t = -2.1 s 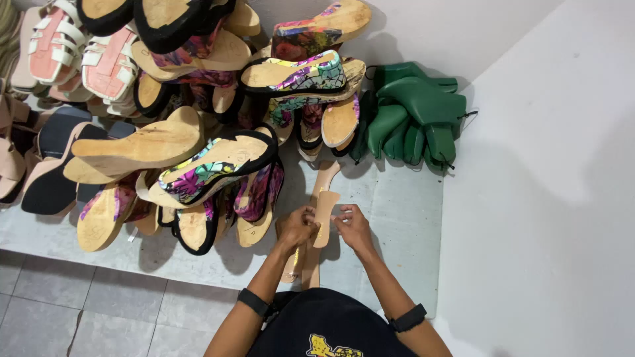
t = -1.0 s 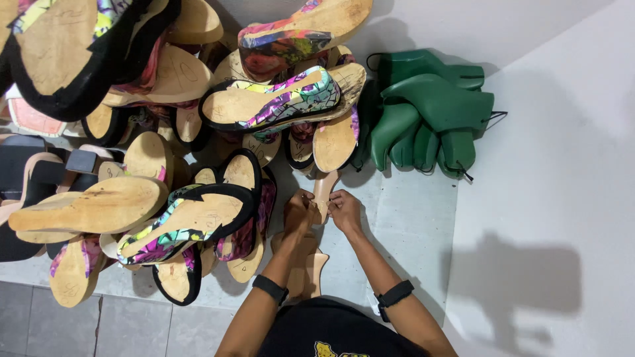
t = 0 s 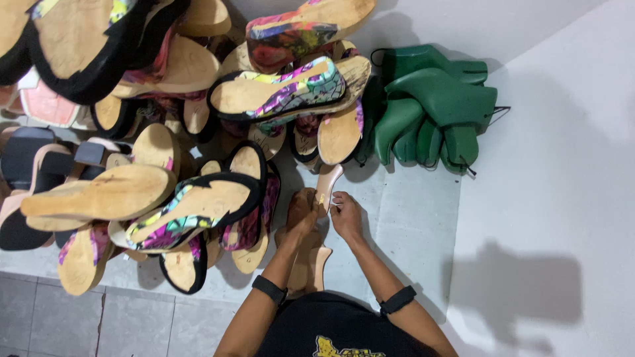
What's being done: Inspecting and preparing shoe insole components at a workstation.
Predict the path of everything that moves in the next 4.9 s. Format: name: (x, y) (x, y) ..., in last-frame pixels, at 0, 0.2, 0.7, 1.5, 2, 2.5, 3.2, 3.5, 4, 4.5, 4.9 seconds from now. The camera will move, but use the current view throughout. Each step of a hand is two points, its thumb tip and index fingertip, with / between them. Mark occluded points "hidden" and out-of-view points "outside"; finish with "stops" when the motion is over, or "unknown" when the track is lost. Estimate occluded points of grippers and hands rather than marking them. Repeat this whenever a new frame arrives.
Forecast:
tan insole piece: (316, 269) (316, 269) (312, 255) (317, 235) (313, 235) (322, 233) (339, 231) (319, 227) (325, 224) (323, 190) (322, 188)
left hand: (316, 200)/(313, 192) (315, 216)/(312, 207) (293, 262)/(290, 242) (315, 275)/(311, 254) (315, 274)/(308, 251) (304, 256)/(300, 244) (307, 250)/(308, 250) (314, 241)/(317, 238) (316, 238)/(317, 233) (313, 202)/(310, 196) (312, 194)/(310, 189)
right hand: (333, 206)/(335, 195) (331, 219)/(331, 214) (318, 273)/(322, 266) (310, 290)/(317, 260) (310, 292)/(313, 266) (335, 253)/(334, 253) (338, 251)/(341, 248) (314, 270)/(317, 261) (329, 243)/(330, 243) (323, 203)/(326, 202) (325, 197)/(328, 195)

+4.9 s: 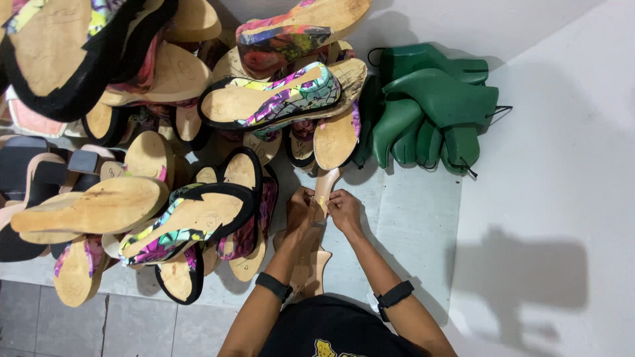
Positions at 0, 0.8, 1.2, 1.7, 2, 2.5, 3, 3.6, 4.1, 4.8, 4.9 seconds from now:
tan insole piece: (316, 272) (316, 272) (315, 257) (314, 246) (318, 235) (324, 196) stops
pinkish tan insole piece: hidden hidden hidden (317, 270) (317, 270) (317, 270) (317, 270) (317, 270) (317, 265) (327, 243) (325, 241)
left hand: (314, 199)/(312, 194) (315, 217)/(311, 208) (306, 264)/(295, 247) (305, 266)/(293, 249) (310, 254)/(299, 239) (315, 219)/(313, 212) (313, 204)/(311, 197) (308, 210)/(308, 200) (309, 261)/(304, 253) (333, 304)/(316, 275) (330, 303)/(314, 273)
right hand: (327, 202)/(330, 199) (331, 220)/(333, 213) (318, 269)/(322, 260) (320, 277)/(321, 272) (326, 260)/(328, 259) (329, 212)/(331, 211) (329, 204)/(331, 202) (333, 214)/(335, 201) (323, 269)/(327, 261) (333, 272)/(330, 261) (335, 272)/(333, 262)

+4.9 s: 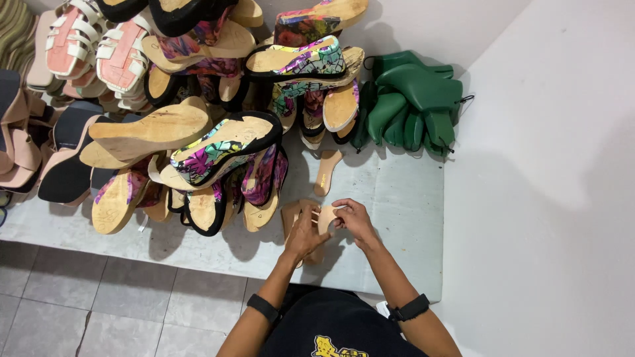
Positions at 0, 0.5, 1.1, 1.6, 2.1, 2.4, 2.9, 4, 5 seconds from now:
pinkish tan insole piece: (325, 219) (320, 224) (329, 204) (327, 179) stops
tan insole piece: hidden hidden hidden hidden hidden hidden (309, 230) (294, 241) (307, 233)
left hand: (331, 234)/(318, 210) (322, 220)/(317, 214) (318, 215)/(319, 208) (317, 184)/(316, 176) (320, 177)/(317, 171) (317, 186)/(317, 179) (304, 218)/(302, 215) (291, 251)/(283, 242) (297, 243)/(290, 233)
right hand: (335, 212)/(333, 207) (328, 225)/(331, 224) (334, 204)/(335, 206) (332, 184)/(334, 180) (334, 178)/(338, 171) (336, 188)/(338, 184) (320, 224)/(325, 219) (298, 253)/(300, 244) (317, 241)/(316, 236)

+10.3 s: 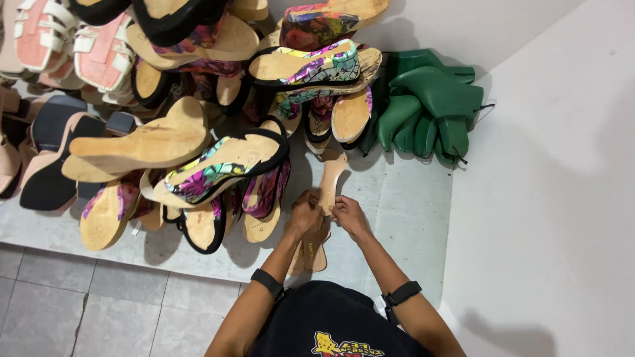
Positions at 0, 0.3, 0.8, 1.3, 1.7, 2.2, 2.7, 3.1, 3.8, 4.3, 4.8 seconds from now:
tan insole piece: (312, 250) (312, 250) (312, 250) (312, 250) (312, 250) (314, 241) (311, 246) (312, 238) (323, 195) (327, 179) (327, 175)
left hand: (319, 205)/(316, 197) (323, 191)/(319, 187) (321, 192)/(316, 181) (313, 202)/(311, 184) (318, 207)/(315, 195) (306, 245)/(298, 242) (305, 250)/(298, 249) (303, 245)/(299, 242) (312, 223)/(311, 214) (315, 197)/(315, 191) (316, 194)/(313, 185)
right hand: (329, 207)/(328, 205) (331, 195)/(332, 190) (334, 194)/(339, 182) (335, 206)/(337, 194) (334, 216)/(338, 201) (323, 254)/(323, 247) (318, 273)/(321, 251) (318, 260)/(321, 258) (326, 221)/(327, 217) (329, 198)/(330, 194) (330, 193)/(337, 182)

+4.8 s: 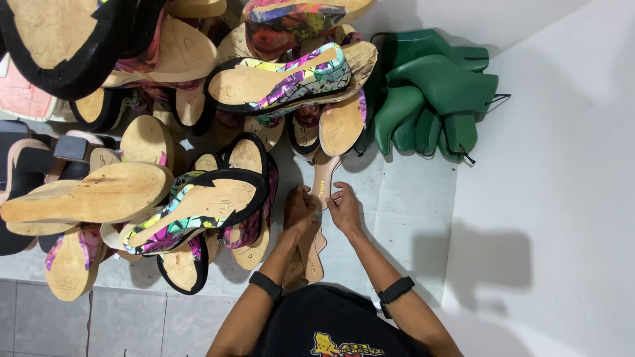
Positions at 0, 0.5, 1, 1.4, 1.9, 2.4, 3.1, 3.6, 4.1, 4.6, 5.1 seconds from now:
tan insole piece: (314, 258) (314, 258) (314, 258) (309, 251) (306, 257) (307, 260) (314, 243) (323, 204) (325, 182) stops
left hand: (312, 203)/(309, 191) (308, 205)/(311, 189) (306, 236)/(304, 224) (302, 262)/(300, 258) (302, 271)/(298, 260) (308, 278)/(298, 260) (302, 260)/(301, 254) (311, 226)/(306, 216) (312, 200)/(310, 194) (308, 199)/(308, 189) (309, 219)/(307, 206)
right hand: (328, 200)/(335, 187) (332, 211)/(330, 188) (322, 249)/(322, 241) (317, 273)/(320, 265) (317, 284)/(318, 280) (316, 282)/(320, 276) (319, 264)/(320, 259) (325, 227)/(326, 223) (327, 199)/(330, 195) (329, 198)/(333, 190) (331, 221)/(330, 214)

